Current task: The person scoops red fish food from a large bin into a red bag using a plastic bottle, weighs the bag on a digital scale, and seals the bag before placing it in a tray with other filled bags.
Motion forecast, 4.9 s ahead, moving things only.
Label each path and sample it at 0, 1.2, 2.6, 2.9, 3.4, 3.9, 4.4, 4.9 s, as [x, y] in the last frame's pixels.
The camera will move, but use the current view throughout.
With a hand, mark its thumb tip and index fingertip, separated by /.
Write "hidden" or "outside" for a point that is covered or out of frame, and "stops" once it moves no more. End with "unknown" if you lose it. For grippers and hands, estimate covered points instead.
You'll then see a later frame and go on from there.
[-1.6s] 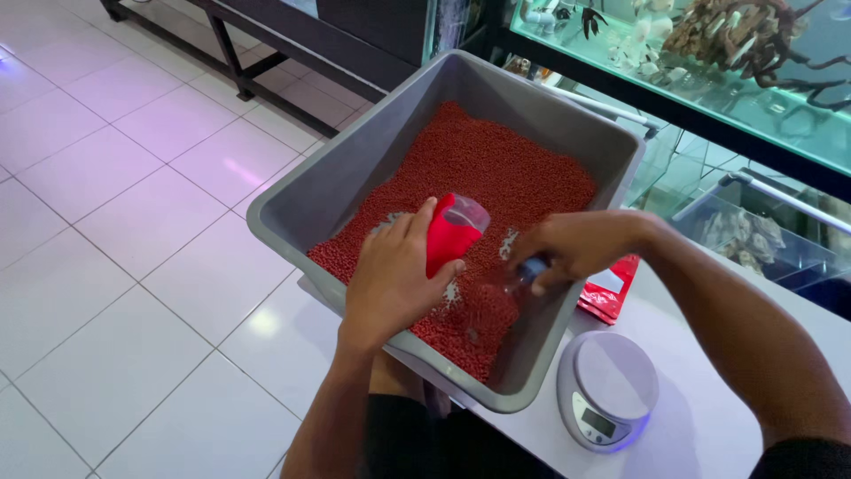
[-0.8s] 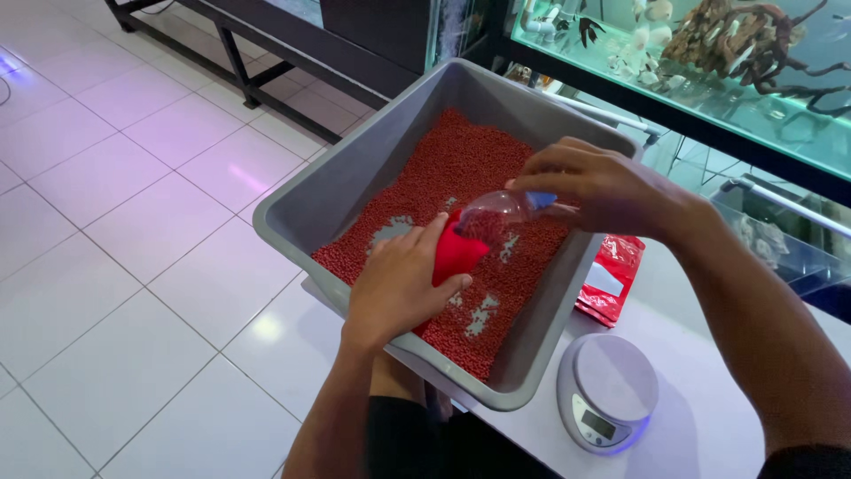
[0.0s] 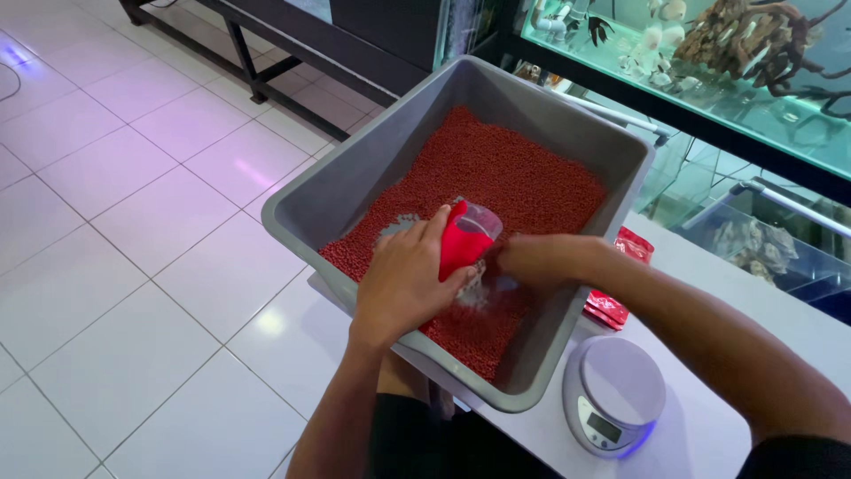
clear plastic bottle scoop with blue cap: [489, 293] [513, 212] [504, 313] [540, 234] [507, 204] [495, 232] [491, 328] [528, 252]
left hand: [471, 274]/[446, 206] [473, 281]/[450, 215] [468, 273]/[444, 206] [479, 271]/[446, 204] [472, 274]/[446, 208] [462, 255]/[427, 194] [464, 256]/[430, 198] [469, 259]/[434, 197]
right hand: [530, 290]/[520, 284] [556, 217]/[526, 184] [534, 312]/[519, 307] [586, 235]/[552, 222] [547, 211]/[516, 185] [525, 236]/[506, 221] [511, 344]/[493, 333] [576, 248]/[540, 239]

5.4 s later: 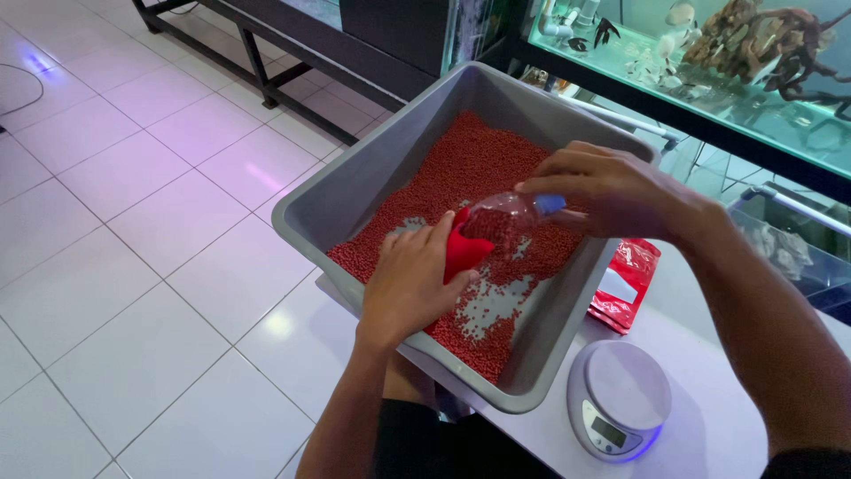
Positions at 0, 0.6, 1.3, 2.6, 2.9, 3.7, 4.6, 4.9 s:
red stand-up pouch: [456, 255] [443, 238] [437, 230] [455, 258] stops
clear plastic bottle scoop with blue cap: [508, 217] [487, 201] [487, 333] [517, 187] [492, 221] [500, 328] [521, 195] [526, 200]
left hand: [481, 277]/[452, 212] [456, 254]/[426, 198] [448, 240]/[421, 193] [468, 280]/[445, 218] [468, 279]/[445, 216] [466, 274]/[442, 217] [475, 277]/[449, 214] [468, 279]/[443, 219]
right hand: [554, 219]/[522, 191] [512, 216]/[500, 190] [503, 338]/[495, 332] [553, 200]/[528, 170] [515, 238]/[504, 213] [518, 320]/[498, 313] [556, 203]/[532, 177] [560, 210]/[527, 189]

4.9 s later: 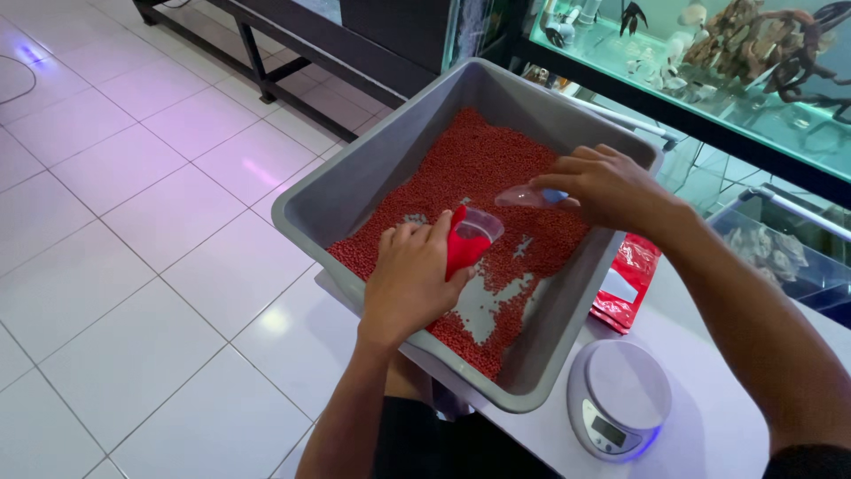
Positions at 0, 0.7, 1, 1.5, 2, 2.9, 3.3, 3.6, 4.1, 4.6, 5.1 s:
red stand-up pouch: [457, 255] [458, 258] [458, 256] [459, 255] [458, 254] [446, 238] [450, 242] [452, 248] stops
clear plastic bottle scoop with blue cap: [529, 197] [490, 342] [495, 307] [544, 190] [517, 198] [497, 340] [501, 317] [535, 224] [494, 214] [532, 211] [488, 345]
left hand: [471, 276]/[446, 215] [469, 273]/[448, 213] [469, 275]/[448, 215] [478, 276]/[453, 211] [471, 276]/[447, 215] [457, 249]/[430, 196] [462, 259]/[436, 204] [469, 266]/[442, 203] [468, 273]/[444, 214] stops
right hand: [563, 207]/[530, 186] [504, 356]/[489, 349] [515, 301]/[496, 295] [586, 199]/[553, 177] [551, 212]/[533, 185] [513, 341]/[498, 340] [520, 301]/[493, 299] [582, 213]/[542, 213] [536, 216]/[502, 199] [563, 208]/[539, 197] [502, 354]/[480, 346]

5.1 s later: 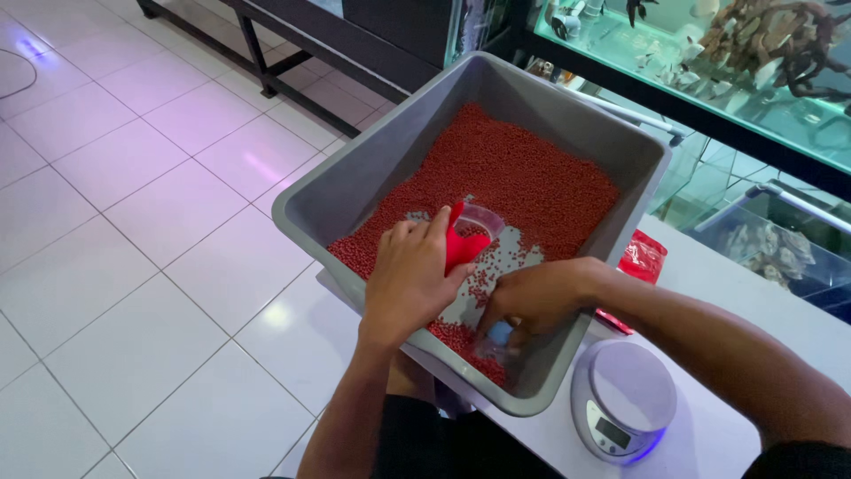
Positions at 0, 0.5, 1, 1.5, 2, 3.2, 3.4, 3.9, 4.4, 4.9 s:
clear plastic bottle scoop with blue cap: [492, 346] [507, 309] [534, 186] [522, 183] [552, 233] [537, 241] [544, 200] [531, 181] [514, 296] [514, 296]
left hand: [473, 271]/[445, 211] [471, 273]/[446, 212] [477, 274]/[451, 208] [479, 276]/[452, 207] [471, 275]/[446, 214] [470, 274]/[447, 212] [479, 273]/[453, 208] [472, 275]/[446, 210] [471, 272]/[448, 207] [472, 288]/[459, 214]
right hand: [506, 355]/[483, 347] [532, 296]/[506, 288] [581, 195]/[549, 165] [570, 196]/[538, 166] [577, 230]/[569, 228] [564, 220]/[540, 228] [593, 198]/[556, 181] [566, 208]/[553, 169] [503, 281]/[507, 232] [497, 263]/[493, 252]

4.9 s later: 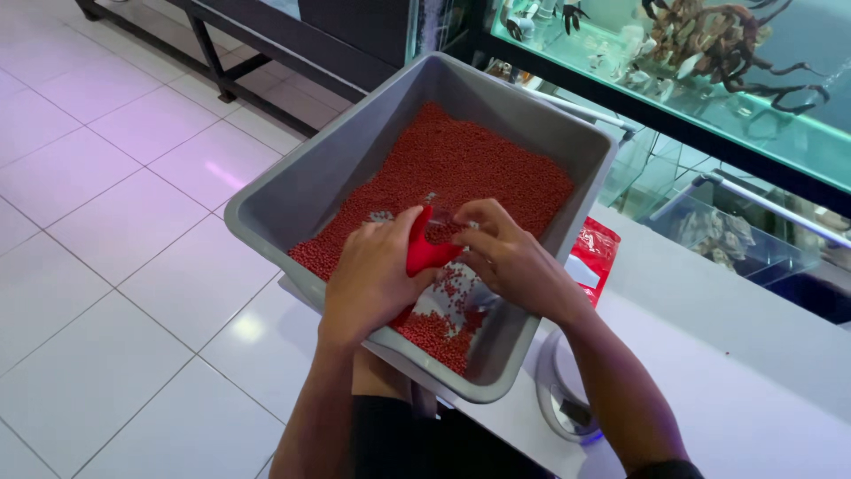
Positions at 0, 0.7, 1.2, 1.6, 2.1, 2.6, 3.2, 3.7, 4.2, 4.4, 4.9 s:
red stand-up pouch: [425, 255] [443, 269] [445, 257] [474, 247] [664, 315] [720, 442] [729, 476] [730, 473] [700, 399] [681, 369] [655, 357]
left hand: [435, 282]/[419, 210] [423, 240]/[426, 230] [414, 232]/[417, 224] [434, 212]/[441, 202] [618, 276]/[617, 259] [700, 396]/[700, 387] outside/[761, 453] [740, 469]/[754, 442] [690, 372]/[719, 383] [666, 349]/[691, 355] [620, 340]/[636, 311]
right hand: [458, 256]/[454, 246] [484, 240]/[477, 236] [470, 260]/[482, 197] [511, 238]/[536, 207] [758, 345]/[686, 332] [794, 464]/[748, 449] outside/[697, 465] outside/[695, 453] [728, 420]/[672, 394] [707, 389]/[652, 370] [726, 402]/[679, 328]

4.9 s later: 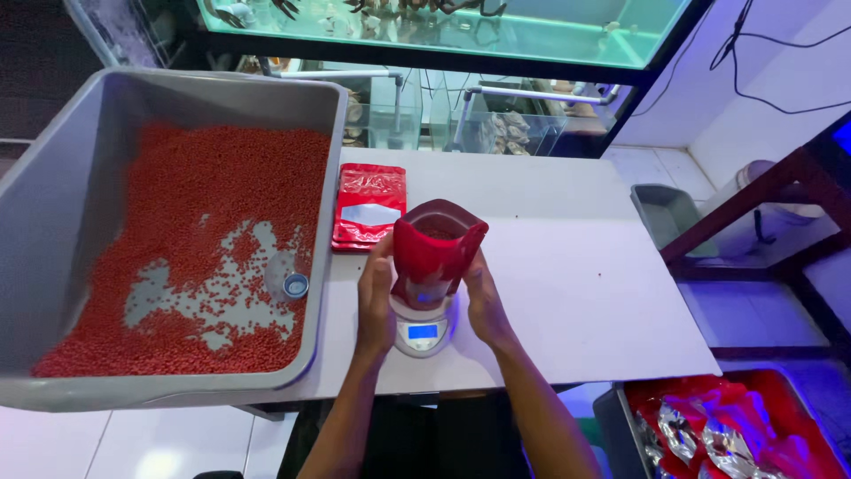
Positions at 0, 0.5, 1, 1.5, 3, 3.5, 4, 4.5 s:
red stand-up pouch: [433, 254] [434, 252] [434, 252] [434, 252] [361, 257] [342, 247] [342, 247] [358, 246]
left hand: [383, 257]/[403, 226] [349, 287]/[361, 267] [372, 290]/[370, 271] [398, 297]/[370, 264] [379, 290]/[342, 254] [356, 274]/[340, 244] [355, 275]/[339, 245] [339, 276]/[328, 244]
right hand: [474, 258]/[444, 221] [472, 280]/[462, 245] [457, 288]/[456, 259] [446, 288]/[448, 272] [416, 303]/[466, 230] [397, 286]/[443, 205] [399, 285]/[440, 206] [414, 291]/[448, 226]

